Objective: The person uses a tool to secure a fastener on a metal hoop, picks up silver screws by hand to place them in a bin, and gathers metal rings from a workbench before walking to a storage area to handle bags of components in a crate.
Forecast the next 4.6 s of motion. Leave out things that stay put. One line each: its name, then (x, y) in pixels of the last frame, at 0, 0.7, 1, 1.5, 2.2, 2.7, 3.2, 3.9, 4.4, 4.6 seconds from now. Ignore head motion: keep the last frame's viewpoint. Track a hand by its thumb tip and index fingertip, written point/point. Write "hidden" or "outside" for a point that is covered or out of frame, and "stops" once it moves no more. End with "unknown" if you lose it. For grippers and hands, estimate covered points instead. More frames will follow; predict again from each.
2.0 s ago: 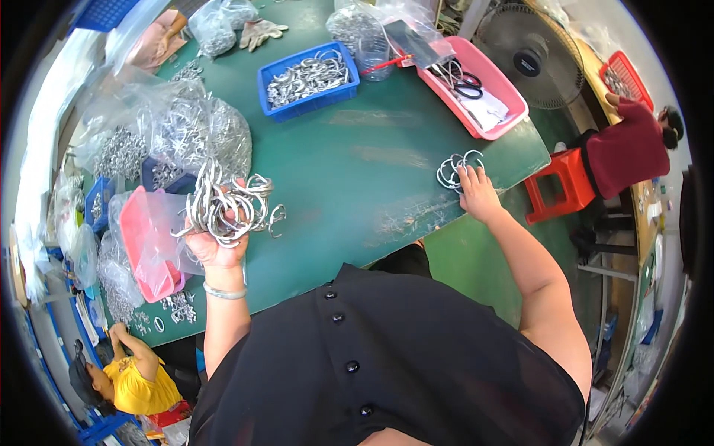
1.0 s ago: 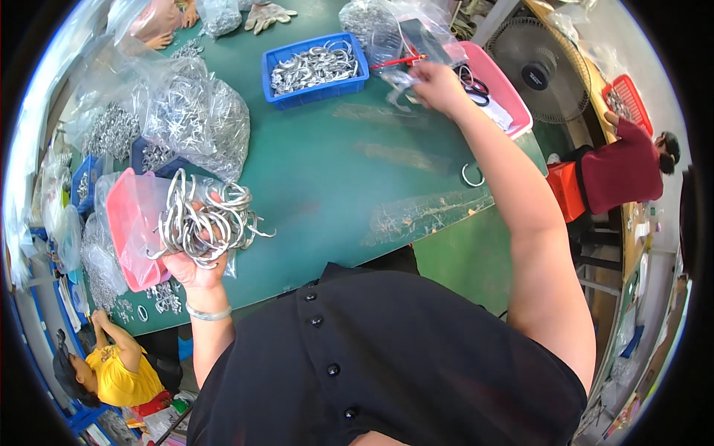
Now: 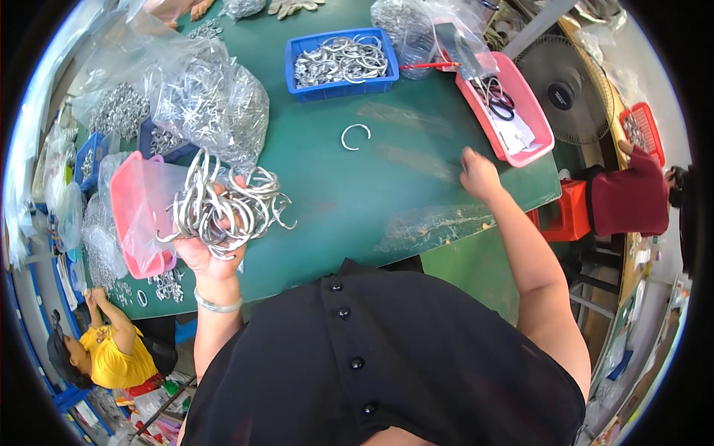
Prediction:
large tangled bunch of silver open rings: (226, 206) (203, 229) (203, 236) (197, 252) (191, 287) (181, 300) (167, 299) (188, 243) (198, 224) (200, 223)
silver open ring: (356, 136) (344, 124) (341, 71) hidden hidden hidden hidden hidden hidden hidden
small blue basket of silver parts: (341, 62) (341, 62) (341, 62) (341, 62) (342, 62) (347, 96) (343, 97) stops
left hand: (179, 207)/(201, 186) (161, 241)/(182, 211) (161, 247)/(183, 222) (157, 259)/(177, 239) (157, 298)/(169, 272) (147, 308)/(161, 286) (138, 310)/(143, 282) (143, 249)/(165, 221) (152, 226)/(171, 205) (149, 235)/(173, 204)
right hand: (466, 167)/(464, 158) (361, 115)/(365, 112) (353, 82)/(360, 71) (365, 35)/(364, 36) (392, 70)/(397, 75) (377, 126)/(380, 130) (375, 133)/(387, 135) (281, 267)/(250, 250) (274, 235)/(266, 233) (268, 230)/(259, 223)

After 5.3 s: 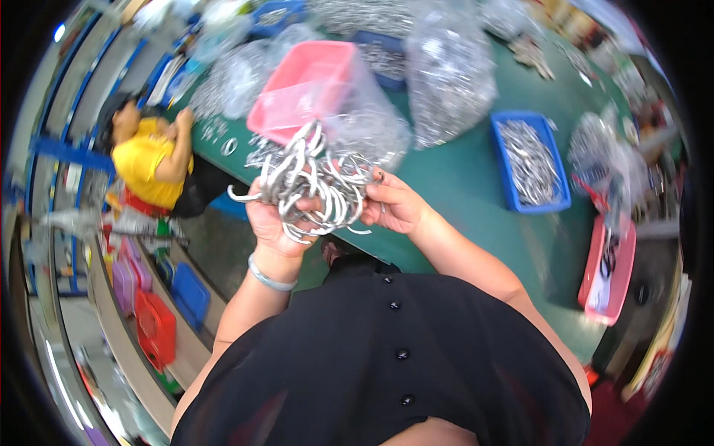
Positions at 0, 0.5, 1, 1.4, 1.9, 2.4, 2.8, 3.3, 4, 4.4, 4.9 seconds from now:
large tangled bunch of silver open rings: (309, 185) (161, 237) (117, 272) (119, 272) (118, 260) (125, 266) (152, 280) (223, 292) (240, 286) (211, 305) (197, 319)
left hand: (262, 168)/(305, 161) (139, 243)/(139, 224) (102, 285)/(104, 269) (109, 284)/(110, 271) (106, 270)/(112, 256) (112, 273)/(118, 261) (140, 287)/(142, 274) (209, 297)/(216, 288) (228, 292)/(234, 283) (202, 314)/(203, 303) (186, 331)/(187, 321)
right hand: (367, 186)/(351, 175) (180, 220)/(178, 221) (127, 248)/(129, 253) (125, 248)/(127, 251) (127, 241)/(126, 241) (137, 248)/(134, 250) (163, 263)/(163, 263) (237, 281)/(235, 278) (253, 274)/(250, 272) (223, 286)/(221, 287) (205, 305)/(203, 305)

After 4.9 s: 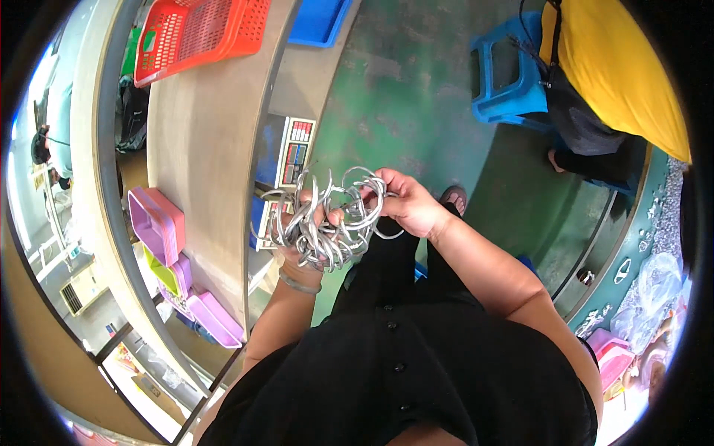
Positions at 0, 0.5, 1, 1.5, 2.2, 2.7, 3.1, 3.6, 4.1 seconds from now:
large tangled bunch of silver open rings: (330, 220) (300, 202) (314, 159) (328, 134) (317, 123) (324, 122) (333, 126) (328, 171) (335, 172)
silver open ring: hidden hidden hidden hidden hidden (370, 78) (369, 67) (354, 84) hidden
left hand: (282, 217)/(308, 195) (256, 195)/(277, 176) (271, 155)/(290, 139) (300, 124)/(309, 111) (297, 121)/(302, 115) (303, 109)/(307, 110) (310, 121)/(316, 117) (308, 185)/(310, 172) (322, 185)/(324, 175)
right hand: (371, 206)/(366, 192) (355, 185)/(336, 153) (353, 113)/(344, 122) (346, 106)/(349, 115) (369, 74)/(366, 73) (376, 77)/(373, 76) (378, 67)/(374, 67) (353, 79)/(353, 78) unknown

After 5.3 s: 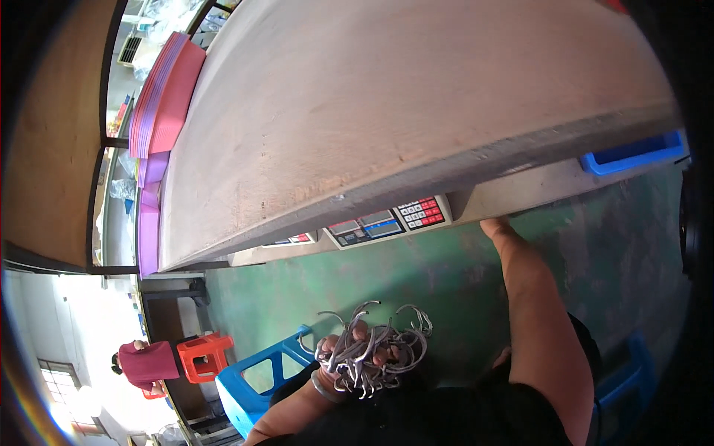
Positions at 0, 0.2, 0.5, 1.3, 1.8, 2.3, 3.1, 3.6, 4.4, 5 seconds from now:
large tangled bunch of silver open rings: (366, 349) (371, 349) (389, 337) (479, 428) outside outside (356, 440) (354, 370) (357, 353) outside
silver open ring: hidden (481, 225) (503, 228) (482, 444) (538, 402) (518, 384) (451, 342) (428, 312) (422, 309) outside
left hand: (339, 343)/(359, 332) (331, 339)/(353, 331) (345, 314)/(374, 310) (517, 445)/(542, 429) outside outside (307, 417)/(344, 431) (331, 343)/(342, 359) (330, 324)/(345, 340) unknown

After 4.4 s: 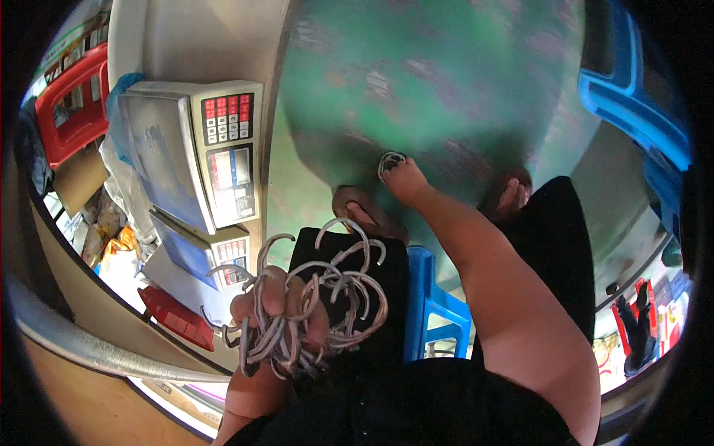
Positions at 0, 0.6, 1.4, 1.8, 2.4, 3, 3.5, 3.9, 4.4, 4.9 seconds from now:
large tangled bunch of silver open rings: (305, 304) outside hidden hidden hidden hidden hidden hidden hidden hidden
silver open ring: (393, 162) (557, 393) hidden hidden hidden hidden hidden hidden hidden hidden
right hand: (394, 187)/(392, 180) (564, 392)/(537, 400) unknown

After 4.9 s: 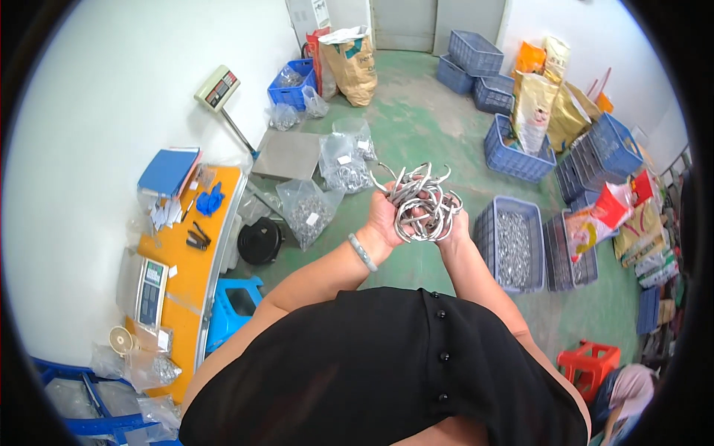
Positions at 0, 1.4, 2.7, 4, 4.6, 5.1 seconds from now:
large tangled bunch of silver open rings: (421, 203) (355, 40) (300, 41) (283, 52) (283, 51) (285, 68)
few silver open rings: hidden hidden (305, 42) (283, 55) (289, 53) (302, 81)
left hand: (400, 180)/(422, 181) (344, 29)/(347, 26) (293, 41)/(294, 40) (275, 54)/(276, 53) (276, 54)/(277, 53) (280, 70)/(281, 69)
right hand: (446, 191)/(435, 194) (357, 46)/(356, 46) (305, 41)/(304, 43) (283, 54)/(284, 55) (288, 51)/(290, 51) (302, 82)/(303, 83)

